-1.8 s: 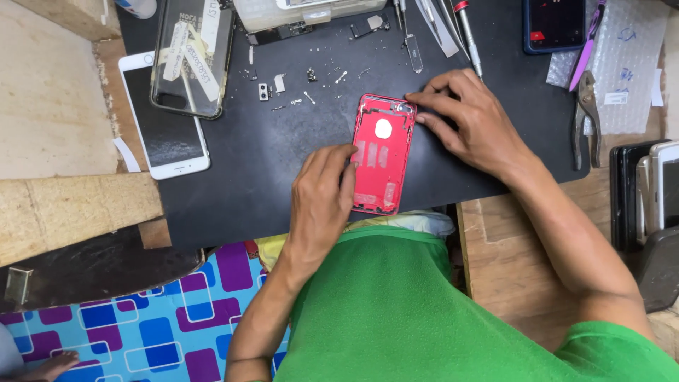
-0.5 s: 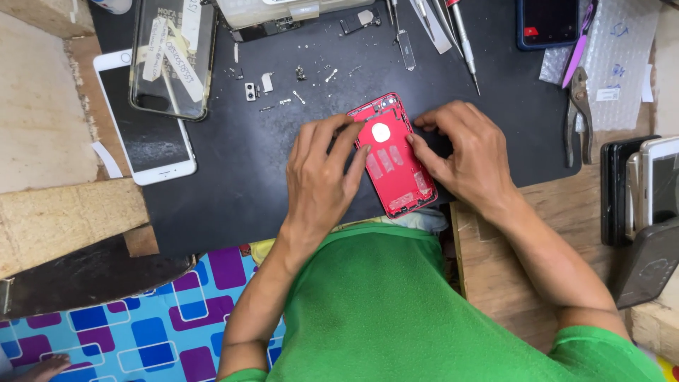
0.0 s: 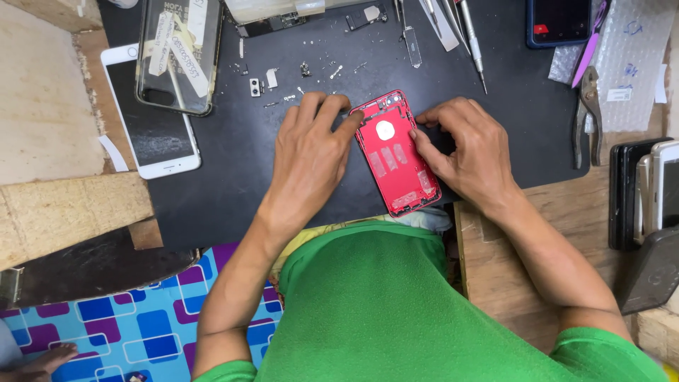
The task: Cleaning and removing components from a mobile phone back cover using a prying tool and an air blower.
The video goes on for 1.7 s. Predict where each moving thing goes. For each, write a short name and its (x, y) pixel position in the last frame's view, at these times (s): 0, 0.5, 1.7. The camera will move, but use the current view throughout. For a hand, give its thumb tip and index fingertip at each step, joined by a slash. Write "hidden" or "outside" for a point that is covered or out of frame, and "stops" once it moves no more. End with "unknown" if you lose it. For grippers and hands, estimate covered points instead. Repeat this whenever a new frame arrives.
thin metal flex strip: (383, 111) (385, 113) (389, 139)
left hand: (343, 133)/(359, 118) (355, 125)/(354, 135) (372, 134)/(374, 135)

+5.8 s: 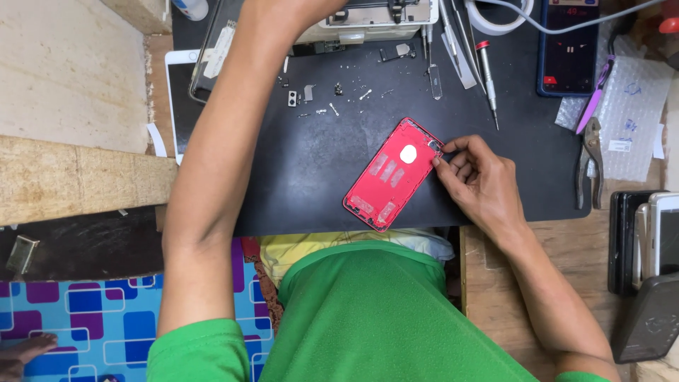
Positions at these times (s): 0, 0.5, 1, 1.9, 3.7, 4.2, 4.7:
small oval camera ring: (434, 145) (435, 145) (435, 140) (432, 143) (453, 110) stops
right hand: (437, 163)/(445, 154) (438, 164)/(446, 154) (441, 164)/(449, 149) (433, 150)/(435, 144) (483, 51)/(483, 48) unknown

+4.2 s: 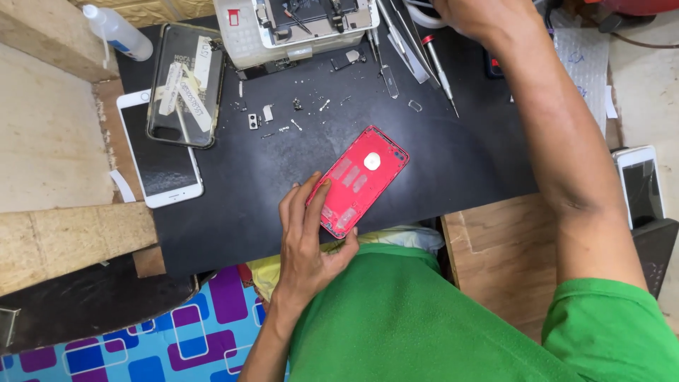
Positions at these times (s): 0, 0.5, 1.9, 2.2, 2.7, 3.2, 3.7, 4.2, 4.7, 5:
red phone back cover: (359, 181) (356, 188) (320, 222) (335, 205) (335, 205) (332, 217) (313, 231) (337, 211) (323, 228) (315, 225)
black air blower with yellow nozzle: hidden hidden (341, 199) (457, 172) (492, 165) (347, 188) (338, 218) (423, 176) (332, 196) (332, 206)
left hand: (351, 228)/(329, 181) (358, 234)/(322, 200) (326, 251)/(289, 210) (323, 250)/(293, 206) (329, 251)/(296, 205) (328, 251)/(302, 202) (325, 253)/(292, 196) stops

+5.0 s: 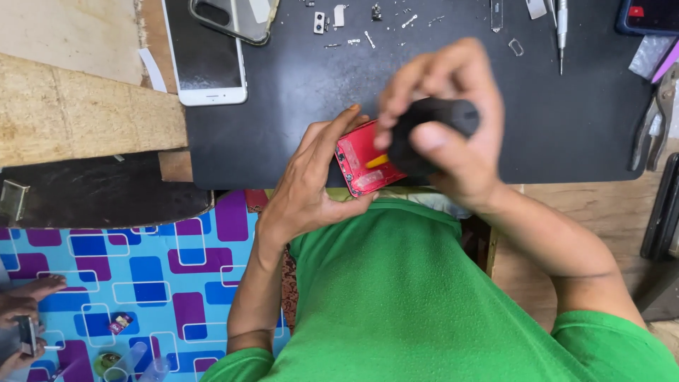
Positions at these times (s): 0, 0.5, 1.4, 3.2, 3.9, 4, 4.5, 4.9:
red phone back cover: (371, 157) (402, 142) (400, 149) (402, 133) (414, 128) (423, 127) (421, 129) (418, 136)
black air blower with yellow nozzle: (426, 133) (598, 104) (507, 95) hidden outside stops
purple toothbrush: (666, 60) (666, 60) (666, 60) (666, 60) (666, 60) (666, 60) (666, 60) outside
left hand: (375, 194)/(353, 110) (378, 191)/(359, 111) (385, 202)/(349, 118) (380, 177)/(363, 118) (378, 168)/(371, 111) (380, 167)/(376, 107) (386, 170)/(386, 109) (381, 173)/(382, 114)
right hand: (427, 130)/(437, 89) (651, 87)/(622, 75) (477, 64)/(491, 93) outside (678, 51)/(664, 52) (668, 91)/(660, 88) (643, 130)/(645, 126) (677, 55)/outside

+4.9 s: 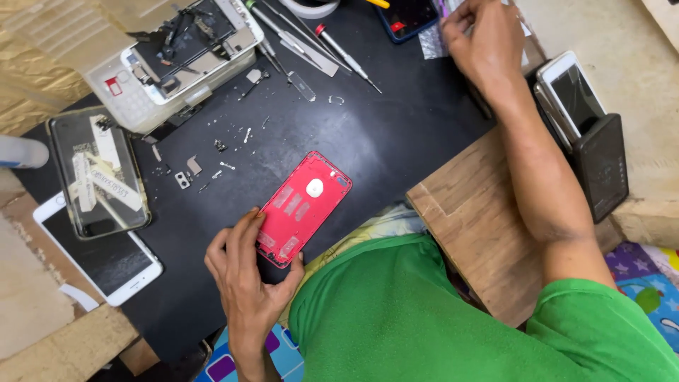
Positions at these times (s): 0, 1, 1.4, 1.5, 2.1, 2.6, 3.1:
red phone back cover: (302, 208) (299, 206) (292, 209) (291, 208) (293, 222) stops
purple toothbrush: (443, 11) (446, 65) (367, 181) (365, 207) (361, 174) (372, 156) (388, 189)
left hand: (296, 252)/(261, 214) (295, 251)/(256, 216) (290, 251)/(250, 221) (291, 251)/(249, 221) (303, 258)/(257, 242) stops
right hand: (451, 26)/(455, 25) (456, 82)/(460, 85) (408, 219)/(385, 185) (413, 227)/(390, 195) (408, 195)/(383, 169) (417, 189)/(389, 163) (436, 187)/(409, 181)

